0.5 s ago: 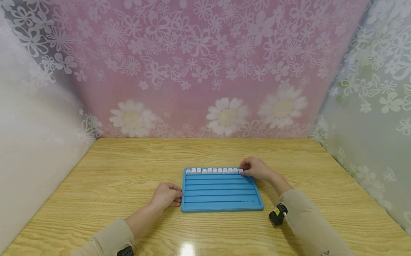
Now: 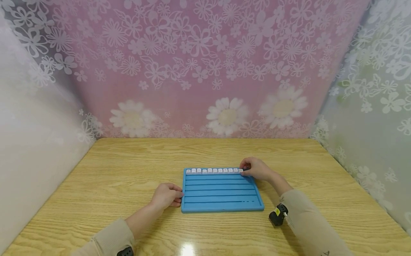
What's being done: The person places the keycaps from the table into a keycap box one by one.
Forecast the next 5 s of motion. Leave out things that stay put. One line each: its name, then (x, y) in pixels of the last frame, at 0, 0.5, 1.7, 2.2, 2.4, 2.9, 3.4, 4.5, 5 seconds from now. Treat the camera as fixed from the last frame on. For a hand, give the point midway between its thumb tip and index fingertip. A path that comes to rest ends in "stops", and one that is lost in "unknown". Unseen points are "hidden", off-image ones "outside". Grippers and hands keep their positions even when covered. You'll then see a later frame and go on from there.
white keycap: hidden (283, 190) (283, 190) (283, 190) (283, 189) (281, 183) (279, 176) (268, 173) (264, 172)
right hand: (245, 171) (257, 167) (284, 187) (283, 191) (283, 190) (283, 183) (280, 176) (270, 174) (265, 171)

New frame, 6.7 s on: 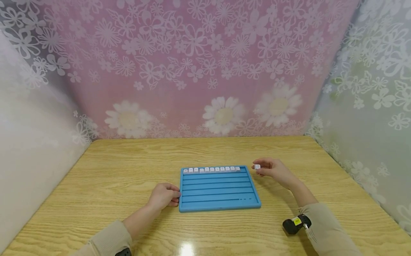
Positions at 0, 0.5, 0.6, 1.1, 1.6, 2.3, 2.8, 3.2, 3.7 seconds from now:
white keycap: (257, 167) (253, 166) (252, 166) (250, 164) (246, 165) (244, 168) (243, 168) (243, 169) hidden
right hand: (259, 166) (256, 166) (255, 165) (253, 164) (249, 165) (248, 167) stops

